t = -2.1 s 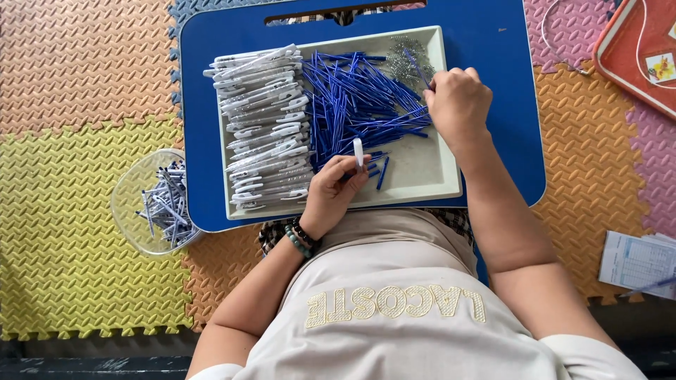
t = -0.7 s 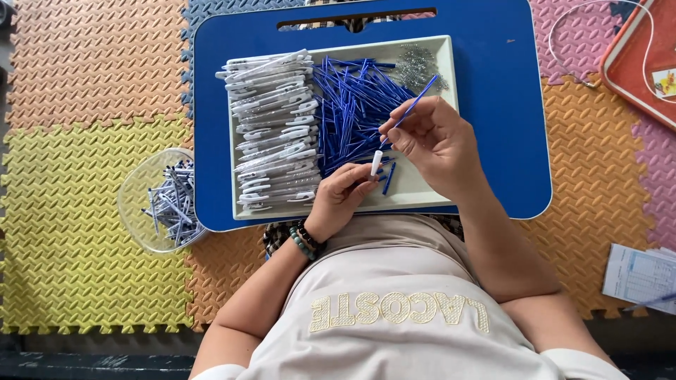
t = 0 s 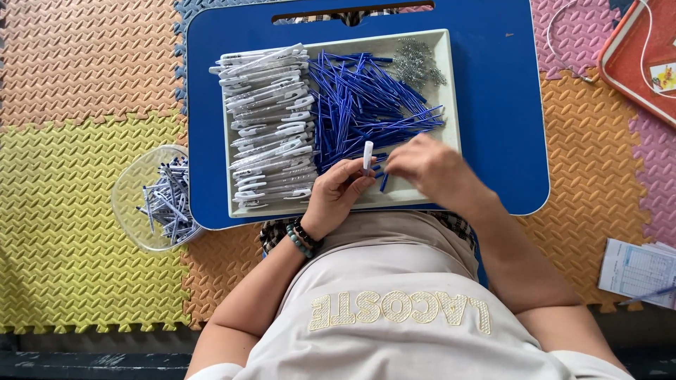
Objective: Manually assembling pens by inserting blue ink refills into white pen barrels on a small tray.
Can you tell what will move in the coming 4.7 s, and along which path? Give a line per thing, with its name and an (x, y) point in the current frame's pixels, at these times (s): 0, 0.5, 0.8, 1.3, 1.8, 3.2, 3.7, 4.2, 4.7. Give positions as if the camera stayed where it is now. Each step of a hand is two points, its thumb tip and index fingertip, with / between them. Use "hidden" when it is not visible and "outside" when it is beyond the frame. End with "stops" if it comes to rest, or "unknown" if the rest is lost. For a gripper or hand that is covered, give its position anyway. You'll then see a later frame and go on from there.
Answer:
short blue pen plunger: hidden hidden (395, 127) (386, 136) (379, 136) hidden (383, 124) hidden hidden
left hand: (370, 178)/(373, 157) (369, 180)/(372, 158) (371, 182)/(374, 161) (373, 184)/(376, 164) (369, 180)/(371, 157) (364, 179)/(368, 161) (365, 178)/(367, 159) (366, 180)/(369, 162) (368, 163)/(376, 145)
right hand: (390, 171)/(390, 171) (390, 158)/(395, 151) (394, 128)/(394, 99) (389, 136)/(387, 113) (386, 124)/(380, 117) (382, 119)/(379, 122) (391, 120)/(385, 119) (380, 134)/(381, 140) (392, 123)/(389, 125)

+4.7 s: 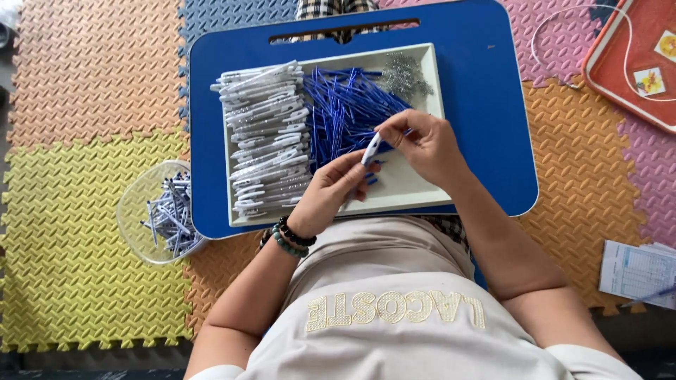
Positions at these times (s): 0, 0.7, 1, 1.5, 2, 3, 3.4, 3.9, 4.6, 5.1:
white pen barrel: (364, 164) (162, 158) (119, 188) hidden hidden hidden hidden hidden hidden hidden
blue ink refill: hidden hidden hidden hidden hidden hidden hidden hidden (409, 103) (401, 115)
left hand: (360, 168)/(369, 151) (167, 169)/(156, 155) (124, 195)/(114, 182) (257, 173)/(263, 166) (274, 159)/(280, 152) (362, 179)/(361, 149) (364, 181)/(369, 157) (361, 180)/(365, 154) (363, 180)/(365, 156) (367, 184)/(372, 164)
right hand: (382, 129)/(379, 131) (420, 108)/(421, 112) (418, 121)/(420, 118) (411, 109)/(418, 105) (412, 112)/(415, 110) (401, 115)/(405, 113) (378, 141)/(381, 134) (407, 116)/(406, 111) (403, 112)/(407, 105) (401, 120)/(403, 109)

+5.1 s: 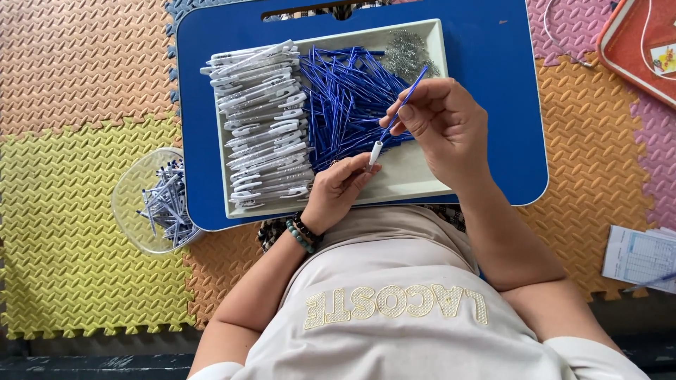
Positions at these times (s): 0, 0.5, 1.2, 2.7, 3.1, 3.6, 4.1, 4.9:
white pen barrel: (374, 157) (370, 155) (373, 155) (369, 154) (369, 154) (360, 153) (355, 158) (185, 178)
short blue pen plunger: hidden hidden hidden (377, 117) (378, 117) (361, 109) (353, 127) hidden
left hand: (369, 175)/(374, 155) (366, 174)/(369, 151) (368, 176)/(372, 152) (362, 177)/(367, 151) (362, 176)/(367, 152) (356, 170)/(355, 137) (352, 174)/(354, 142) (252, 180)/(250, 153)
right hand: (404, 109)/(406, 98) (391, 122)/(388, 119) (398, 124)/(394, 120) (380, 112)/(381, 110) (379, 111)/(381, 113) (435, 84)/(436, 85) (443, 92)/(442, 97) (439, 116)/(440, 112)

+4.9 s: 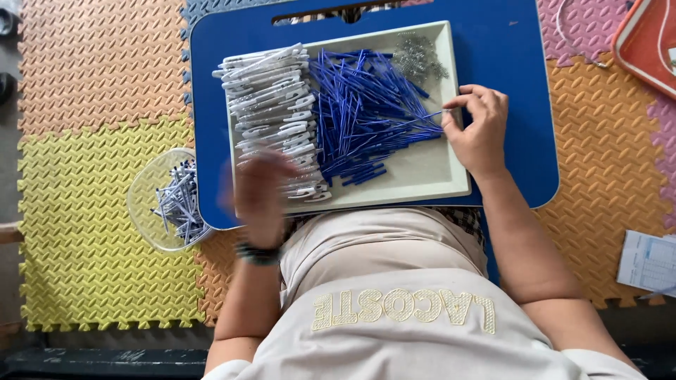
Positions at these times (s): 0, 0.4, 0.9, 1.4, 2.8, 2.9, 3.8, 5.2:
white pen barrel: (195, 178) (120, 187) hidden hidden hidden hidden hidden hidden
left hand: (257, 180)/(256, 155) (137, 193)/(120, 186) (285, 159)/(288, 150) (294, 163)/(291, 153) (373, 176)/(380, 156) (375, 176)/(381, 157) (370, 176)/(372, 144) (367, 174)/(365, 140)
right hand: (446, 115)/(447, 111) (451, 107)/(452, 106) (452, 106)/(453, 105) (454, 104)/(454, 105) (380, 149)/(385, 139) (380, 151)/(385, 143) (409, 111)/(412, 111) (424, 140)/(425, 135)

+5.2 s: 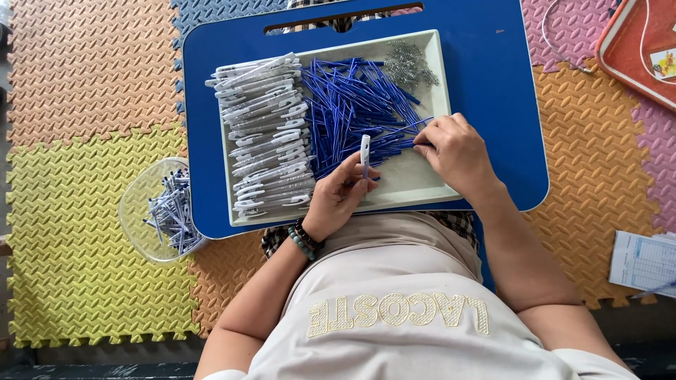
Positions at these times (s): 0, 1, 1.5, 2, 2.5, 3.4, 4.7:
white pen barrel: (364, 160) (373, 167) (368, 162) (367, 161) (366, 158) (366, 161) (276, 163)
short blue pen plunger: hidden (385, 136) (376, 128) (371, 131) hidden hidden hidden
left hand: (363, 181)/(360, 148) (366, 185)/(369, 155) (363, 183)/(365, 151) (363, 183)/(361, 150) (360, 181)/(362, 152) (361, 181)/(363, 152) (284, 176)/(282, 160)
right hand: (418, 147)/(418, 142) (383, 134)/(385, 117) (378, 119)/(375, 111) (371, 121)/(368, 116) (373, 118)/(370, 119) (375, 122)/(375, 123) (402, 119)/(407, 117)

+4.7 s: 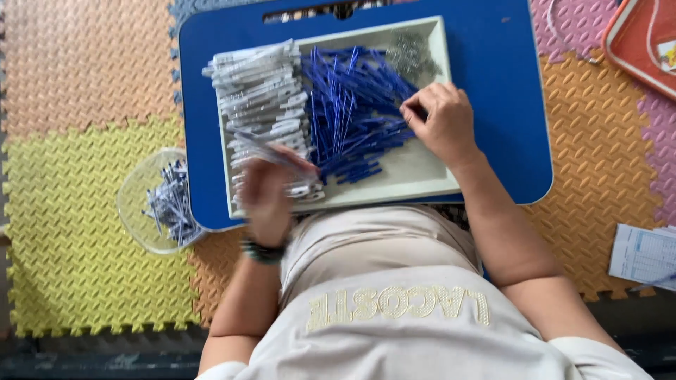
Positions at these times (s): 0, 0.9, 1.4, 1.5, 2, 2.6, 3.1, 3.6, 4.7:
white pen barrel: hidden hidden hidden (280, 192) (350, 156) (372, 154) (369, 152) (367, 146) (377, 154)
blue ink refill: hidden hidden hidden hidden hidden hidden hidden (406, 113) (393, 118)
left hand: (283, 168)/(281, 152) (196, 176)/(196, 169) (280, 201)/(285, 191) (280, 194)/(283, 185) (360, 167)/(361, 154) (373, 170)/(373, 143) (371, 169)/(369, 140) (367, 167)/(362, 137) (373, 177)/(374, 150)
right hand: (403, 110)/(408, 108) (406, 98)/(407, 99) (414, 96)/(407, 92) (411, 96)/(407, 91) (410, 98)/(407, 92) (375, 135)/(376, 126) (418, 110)/(415, 104) (432, 112)/(437, 112) (398, 94)/(412, 87)

